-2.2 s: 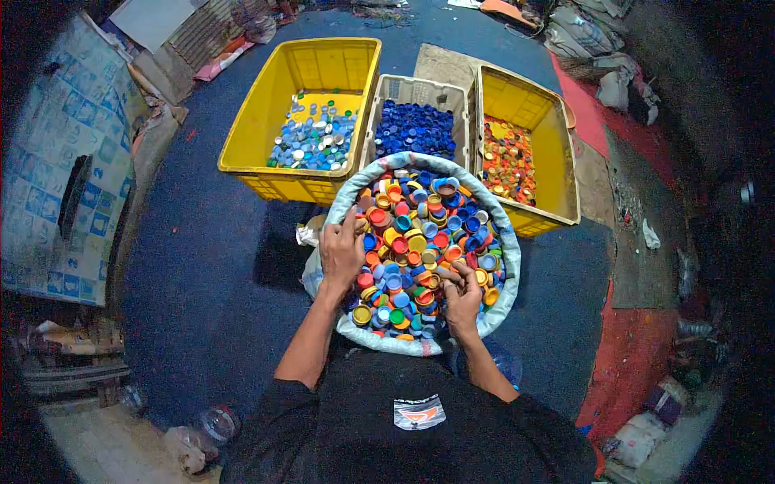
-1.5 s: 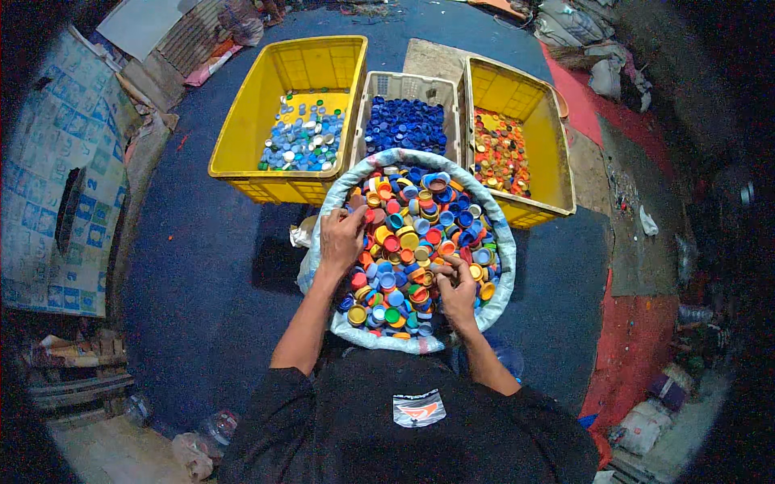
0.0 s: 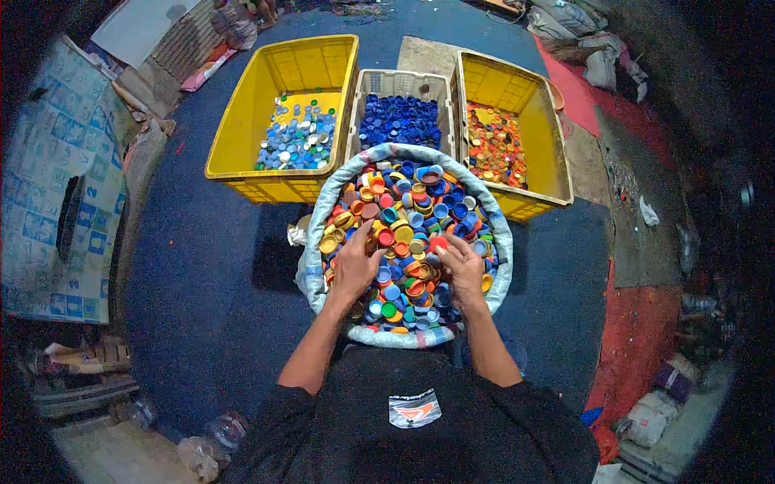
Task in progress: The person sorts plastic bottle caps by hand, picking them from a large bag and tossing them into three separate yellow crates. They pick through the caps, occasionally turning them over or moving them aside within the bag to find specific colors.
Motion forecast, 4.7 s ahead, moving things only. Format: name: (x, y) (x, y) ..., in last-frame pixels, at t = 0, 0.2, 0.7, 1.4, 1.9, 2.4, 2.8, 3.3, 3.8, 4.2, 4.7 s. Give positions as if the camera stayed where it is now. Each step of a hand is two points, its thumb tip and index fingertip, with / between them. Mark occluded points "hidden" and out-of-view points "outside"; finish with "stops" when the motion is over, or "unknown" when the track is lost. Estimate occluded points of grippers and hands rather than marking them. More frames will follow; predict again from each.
bunch of red bottle caps: (437, 244) (436, 256) (441, 278) (447, 260) (450, 248) (504, 185) hidden hidden hidden hidden hidden
bunch of red bottle caps: hidden hidden (376, 238) (357, 259) (391, 231) (474, 163) hidden hidden hidden hidden hidden
left hand: (382, 250)/(368, 221) (386, 248)/(376, 217) (384, 246)/(370, 220) (350, 246)/(360, 245) (382, 215)/(398, 213) (463, 132)/(485, 153) (412, 108)/(431, 126) (349, 213)/(354, 207) (355, 268)/(352, 262) (356, 266)/(355, 261) (375, 249)/(362, 232)
right hand: (439, 250)/(444, 236) (438, 262)/(437, 246) (442, 254)/(440, 254) (399, 254)/(415, 228) (451, 219)/(445, 210) (516, 177)/(504, 169) (519, 181)/(514, 167) (457, 230)/(470, 212) (402, 243)/(423, 218) (397, 240)/(424, 211) (432, 232)/(444, 216)

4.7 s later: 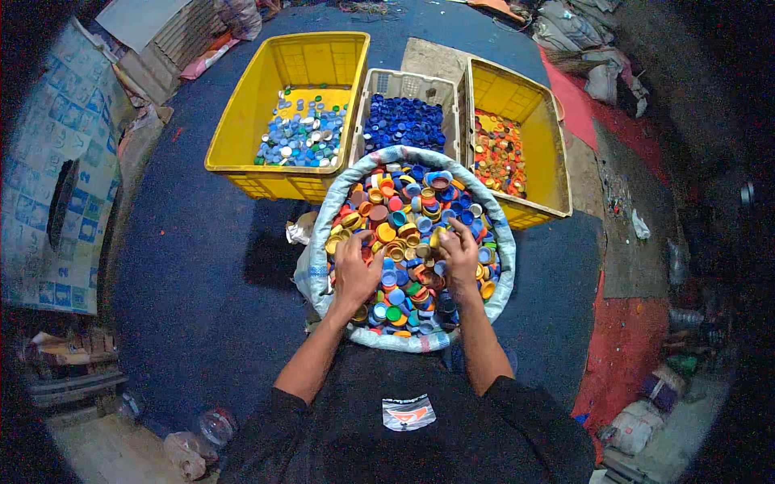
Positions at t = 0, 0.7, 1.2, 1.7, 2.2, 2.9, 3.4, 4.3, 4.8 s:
bunch of yellow bottle caps: (438, 238) (452, 266) (449, 267) (447, 268) (453, 263) (457, 259) (459, 256) (455, 267) (487, 238)
bunch of yellow bottle caps: hidden hidden hidden hidden (366, 227) (354, 260) (359, 257) (367, 251) (446, 217)
left hand: (381, 252)/(368, 235) (397, 239)/(375, 217) (387, 237)/(372, 224) (395, 237)/(374, 222) (370, 233)/(367, 224) (377, 254)/(368, 253) (391, 262)/(378, 249) (389, 244)/(385, 234) (447, 197)/(455, 198)
right hand: (439, 237)/(450, 222) (467, 258)/(454, 249) (459, 259)/(450, 252) (452, 258)/(446, 253) (437, 257)/(442, 251) (432, 257)/(421, 230) (440, 250)/(453, 226) (469, 255)/(448, 244) (495, 249)/(484, 221)

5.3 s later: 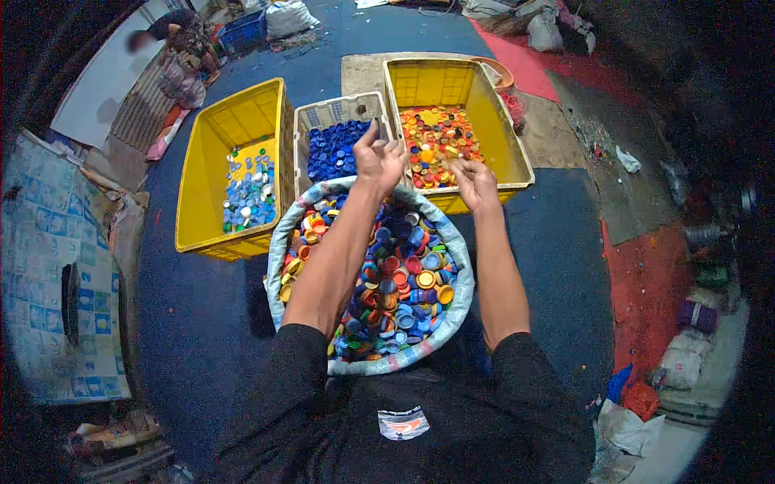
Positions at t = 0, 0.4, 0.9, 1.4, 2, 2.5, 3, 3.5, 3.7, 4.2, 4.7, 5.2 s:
bunch of light blue bottle caps: hidden hidden hidden hidden (387, 315) (385, 317) hidden hidden hidden hidden (363, 282) (383, 298)
bunch of light blue bottle caps: hidden hidden hidden hidden hidden hidden (297, 317) (305, 326) (301, 322) (316, 323) (317, 319) (318, 316)
left hand: (373, 122)/(392, 144) (309, 208)/(331, 200) (316, 303)/(312, 296) (318, 318)/(308, 309) (333, 311)/(322, 280) (334, 305)/(326, 281) (291, 313)/(296, 301) (303, 313)/(303, 309) (313, 312)/(311, 309) (332, 313)/(324, 310) (337, 315)/(325, 306) (336, 313)/(337, 291)
right hand: (464, 165)/(461, 161) (451, 220)/(452, 209) (373, 306)/(373, 282) (346, 319)/(345, 290) (397, 299)/(382, 294) (375, 303)/(373, 299) (349, 294)/(338, 278) (351, 292)/(334, 278) (352, 289)/(341, 273) (343, 298)/(342, 279) (357, 282)/(361, 262) (383, 288)/(370, 279)

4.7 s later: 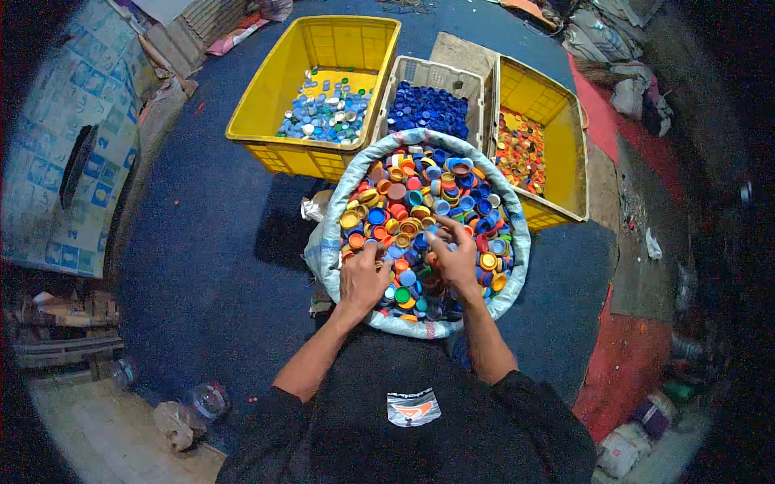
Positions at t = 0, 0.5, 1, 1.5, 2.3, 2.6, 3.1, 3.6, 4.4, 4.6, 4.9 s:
bunch of light blue bottle caps: (434, 238) (447, 261) (439, 257) (394, 195) hidden hidden hidden hidden hidden hidden hidden
bunch of light blue bottle caps: (367, 259) (371, 255) (375, 252) (348, 191) hidden hidden hidden hidden hidden hidden hidden
handful of mixed bottle caps: hidden hidden hidden hidden hidden hidden (422, 294) (429, 302) (434, 215) (431, 196) hidden
left hand: (389, 262)/(381, 248) (389, 259)/(399, 238) (394, 254)/(396, 238) (333, 175)/(348, 174) (373, 287)/(375, 289) (389, 281)/(394, 284) (396, 268)/(403, 279) (397, 262)/(423, 273) (396, 188)/(424, 193) (384, 171)/(415, 185) (380, 236)/(384, 238)
right hand: (430, 235)/(437, 219) (453, 251)/(440, 239) (447, 245)/(430, 234) (404, 190)/(395, 183) (473, 289)/(487, 277) (456, 295)/(489, 286) (445, 286)/(479, 278) (462, 286)/(467, 280) (484, 205)/(472, 198) (483, 211)/(494, 190) (475, 263)/(487, 238)

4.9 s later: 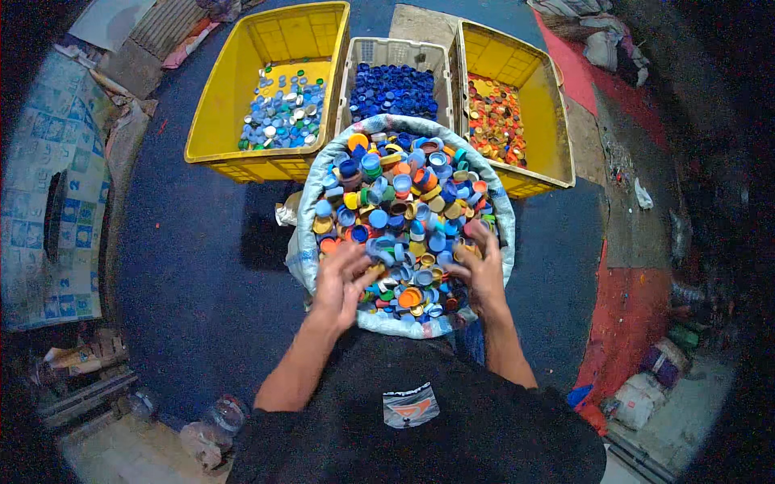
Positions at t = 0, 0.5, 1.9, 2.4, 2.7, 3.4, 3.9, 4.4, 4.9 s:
handful of mixed bottle caps: hidden (413, 289) (406, 182) hidden hidden hidden hidden hidden hidden
bunch of blue and white bottle caps: hidden hidden hidden hidden hidden hidden hidden (381, 219) (324, 256)
left hand: (352, 247)/(359, 244) (402, 279)/(401, 281) (380, 191)/(392, 185) (389, 208)/(381, 190) (368, 232)/(359, 221) (383, 243)/(362, 223) (393, 231)/(372, 207) (387, 225)/(369, 204) (310, 235)/(321, 237)
right hand: (458, 256)/(469, 226) (422, 284)/(454, 269) (446, 194)/(442, 170) (438, 192)/(448, 171) (444, 221)/(450, 201) (421, 228)/(440, 204) (451, 234)/(460, 214) (460, 235)/(447, 224) (388, 250)/(401, 221)

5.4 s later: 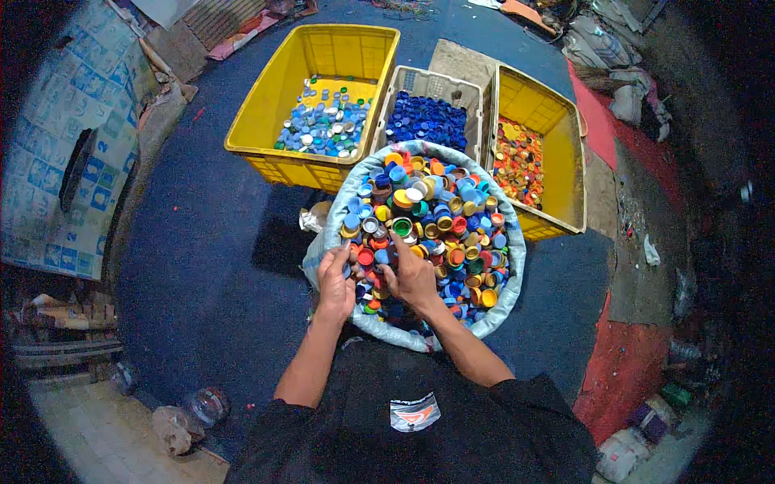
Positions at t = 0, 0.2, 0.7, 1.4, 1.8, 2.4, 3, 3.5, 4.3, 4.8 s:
bunch of light blue bottle caps: hidden hidden (418, 261) (417, 264) (399, 244) hidden hidden hidden hidden hidden
bunch of blue and white bottle caps: (346, 269) (345, 265) (342, 257) (357, 232) (345, 232) hidden hidden hidden hidden hidden
white bottle cap: (413, 194) (413, 194) (413, 194) (413, 194) (413, 194) (413, 194) (413, 194) (411, 196) (374, 237) (373, 245)
left hand: (344, 244)/(346, 249) (354, 246)/(352, 248) (364, 246)/(353, 241) (372, 232)/(355, 223) (338, 220)/(348, 214) (296, 118)/(318, 115) (396, 202)/(380, 179) (416, 204)/(398, 176) (371, 227)/(376, 220) (394, 241)/(386, 234)
right hand: (384, 267)/(397, 232) (382, 266)/(395, 228) (425, 252)/(417, 237) (434, 265)/(411, 243) (416, 255)/(395, 224) (348, 129)/(348, 126) (400, 266)/(397, 247) (423, 276)/(419, 256) (419, 198)/(426, 171) (429, 198)/(438, 173)

